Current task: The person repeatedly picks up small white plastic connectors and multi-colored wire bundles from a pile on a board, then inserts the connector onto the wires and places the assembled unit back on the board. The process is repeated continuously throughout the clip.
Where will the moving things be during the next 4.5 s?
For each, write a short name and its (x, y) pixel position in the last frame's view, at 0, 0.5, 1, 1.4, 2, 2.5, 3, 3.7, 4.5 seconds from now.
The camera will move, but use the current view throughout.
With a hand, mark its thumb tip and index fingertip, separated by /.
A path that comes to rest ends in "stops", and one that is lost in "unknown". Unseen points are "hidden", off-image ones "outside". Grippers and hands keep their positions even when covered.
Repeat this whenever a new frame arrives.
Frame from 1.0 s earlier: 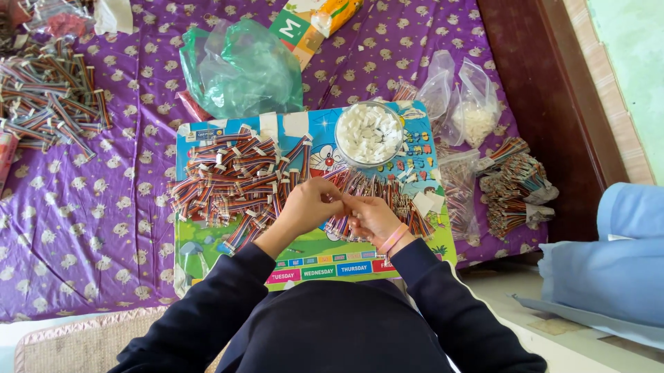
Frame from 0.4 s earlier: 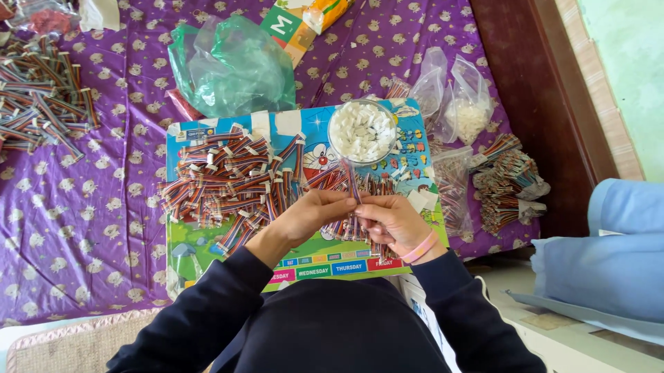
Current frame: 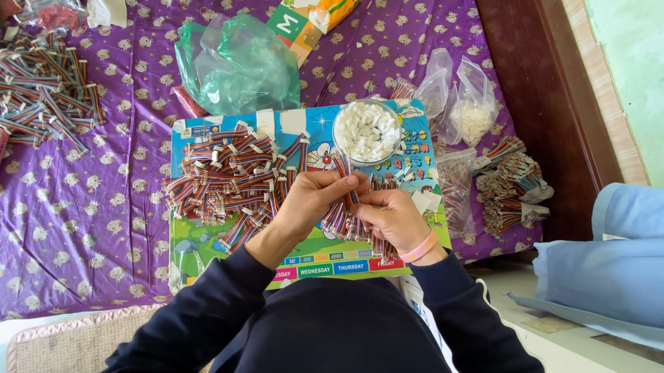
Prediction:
multi-colored wire bundle: (347, 181) (360, 196) (358, 199) (351, 196) (338, 203) (313, 215) (306, 213) (300, 218) (315, 213)
handful of white plastic connectors: hidden hidden hidden hidden (377, 205) (382, 210) (388, 215) (382, 200) (381, 203)
left hand: (356, 177)/(356, 195) (367, 191)/(371, 201) (355, 188)/(356, 202) (350, 188)/(355, 200) (357, 197)/(366, 202) (343, 201)/(350, 207) (339, 207)/(343, 215) stops
right hand: (351, 209)/(349, 212) (361, 180)/(355, 182) (357, 168)/(355, 172) (359, 167)/(352, 185) (358, 185)/(353, 175) (346, 195)/(339, 188) (359, 201)/(350, 192) (357, 206)/(350, 195) (351, 207)/(350, 200)

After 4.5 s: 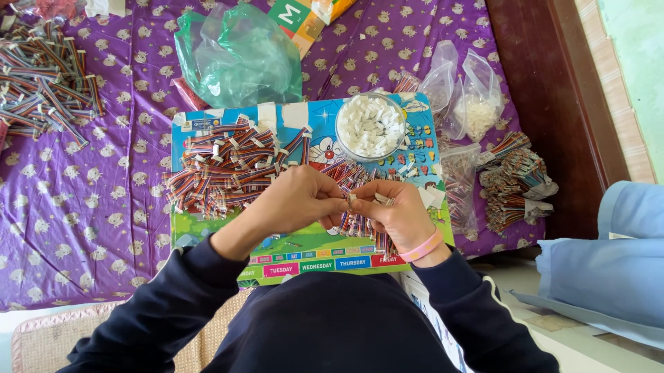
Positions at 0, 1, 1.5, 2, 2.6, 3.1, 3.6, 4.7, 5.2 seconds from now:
multi-colored wire bundle: (316, 209) (320, 206) (320, 207) (320, 204) (303, 199) hidden hidden hidden hidden
multi-colored wire bundle: hidden hidden hidden hidden (353, 198) (345, 174) (360, 183) (339, 188) (322, 221)
small white plastic connector: hidden hidden hidden hidden hidden hidden hidden (369, 188) (352, 202)
handful of white plastic connectors: (383, 200) (381, 196) (382, 200) (374, 199) hidden hidden hidden (386, 203) (383, 215)
left hand: (344, 205)/(346, 215) (335, 198)/(344, 207) (338, 202)/(348, 216) (334, 199)/(338, 217) (307, 193)/(305, 184) (355, 179)/(362, 189) (355, 174)/(363, 183) (344, 179)/(350, 182) (344, 213)/(352, 216)
right hand: (353, 203)/(352, 197) (349, 197)/(348, 190) (352, 203)/(351, 196) (346, 203)/(343, 198) (363, 207)/(371, 207) (345, 196)/(345, 206) (368, 177)/(356, 181) (374, 168)/(352, 162) (355, 199)/(349, 189)

